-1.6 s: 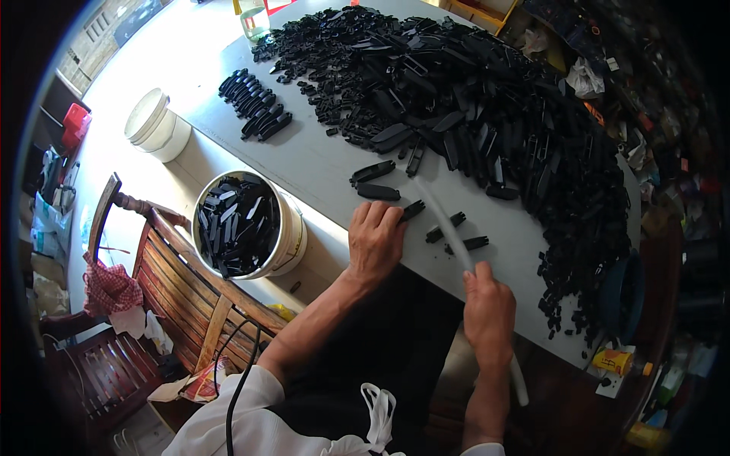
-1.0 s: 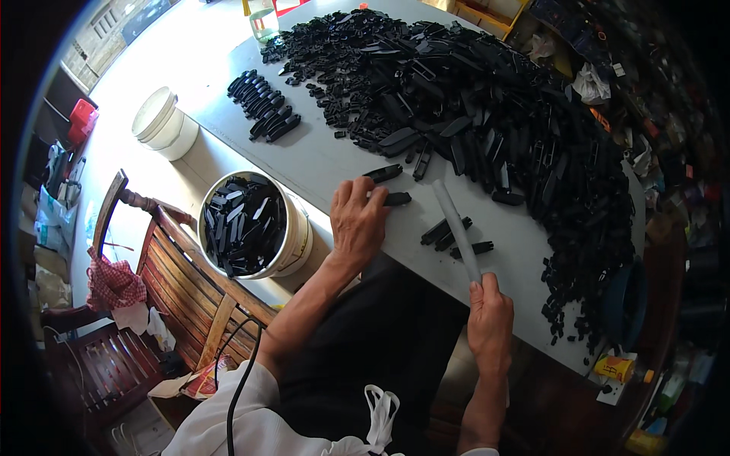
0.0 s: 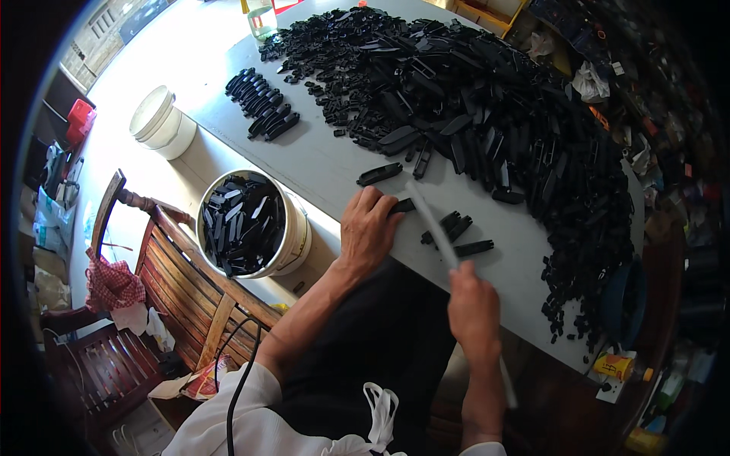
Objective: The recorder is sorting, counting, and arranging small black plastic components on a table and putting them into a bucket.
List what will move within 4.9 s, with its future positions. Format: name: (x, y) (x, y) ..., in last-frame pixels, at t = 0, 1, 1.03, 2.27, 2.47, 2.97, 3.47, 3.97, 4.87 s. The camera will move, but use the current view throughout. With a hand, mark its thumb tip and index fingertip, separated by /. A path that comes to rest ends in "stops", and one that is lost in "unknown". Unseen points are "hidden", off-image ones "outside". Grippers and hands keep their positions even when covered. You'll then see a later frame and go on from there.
long translucent white stick: (464, 285) (483, 274) (484, 275) (493, 255) (483, 259) (450, 265) (450, 255) (455, 248) (438, 252)
black plastic clip: (399, 206) (402, 203) (402, 204) (431, 222) (431, 222) hidden hidden hidden hidden
black plastic clip: (282, 127) (282, 127) (282, 127) (282, 127) (278, 127) (357, 192) (363, 197) (364, 195) (393, 207)
black plastic clip: (275, 120) (275, 120) (275, 120) (275, 120) (275, 120) (275, 120) (275, 120) (275, 120) (293, 130)
left hand: (398, 214)/(394, 203) (395, 214)/(390, 202) (397, 215)/(392, 203) (378, 186)/(373, 169) (296, 139)/(284, 124) (361, 202)/(354, 190) (369, 208)/(362, 196) (377, 207)/(370, 194) (295, 139)/(289, 121)
right hand: (452, 270)/(461, 281) (477, 271)/(484, 285) (478, 272)/(483, 286) (491, 258)/(490, 275) (483, 261)/(483, 281) (443, 255)/(450, 270) (440, 247)/(450, 257) (454, 246)/(457, 261) (436, 247)/(444, 264)

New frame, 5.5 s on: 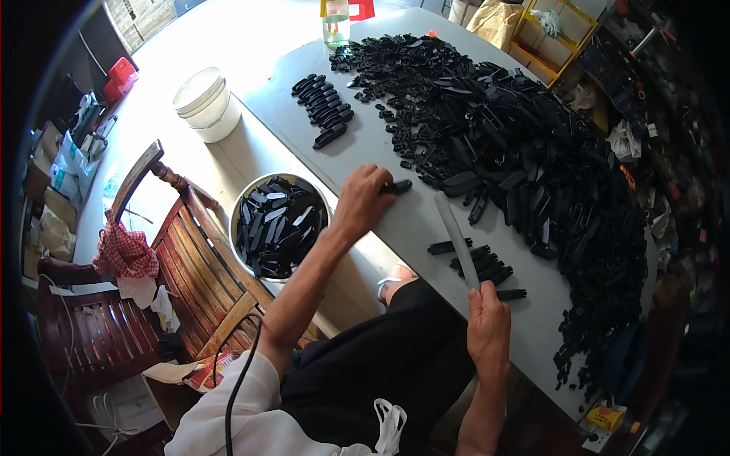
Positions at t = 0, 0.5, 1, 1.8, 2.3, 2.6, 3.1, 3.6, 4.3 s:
long translucent white stick: (477, 294) (469, 292) (482, 294) (472, 282) (473, 277) (517, 283) (546, 309) (536, 318) (536, 318)
black plastic clip: (394, 188) (412, 222) (411, 221) (431, 231) (431, 231) (431, 231) (446, 230) hidden hidden
black plastic clip: (330, 136) (330, 136) (330, 136) (391, 197) (401, 209) (407, 211) (452, 226) hidden hidden
bunch of black plastic clips: (486, 269) (486, 269) (486, 269) (486, 269) (486, 269) (486, 269) (486, 269) (483, 271) (438, 244)
left hand: (388, 197)/(387, 183) (410, 231)/(406, 218) (408, 230)/(405, 217) (382, 206)/(376, 194) (396, 222)/(392, 209) (402, 224)/(399, 203) (459, 261)/(460, 220) (464, 282)/(491, 247) (438, 258)/(451, 228)
right hand: (471, 287)/(476, 301) (462, 277)/(469, 289) (472, 274)/(478, 289) (468, 273)/(474, 287) (463, 258)/(469, 271) (517, 282)/(513, 300) (539, 299)/(545, 308) (503, 302)/(531, 276) (419, 257)/(444, 234)

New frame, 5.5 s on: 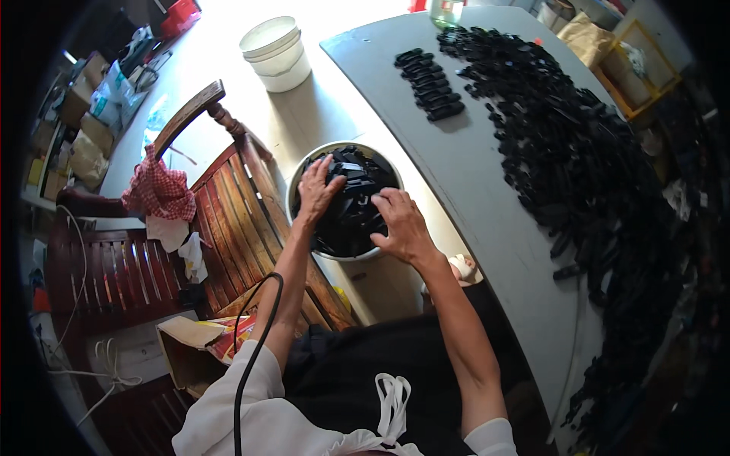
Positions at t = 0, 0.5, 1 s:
left hand: (344, 177)/(333, 154) (323, 157)/(322, 146) (418, 165)/(418, 146)
right hand: (379, 235)/(378, 200) (521, 401)/(532, 396) outside

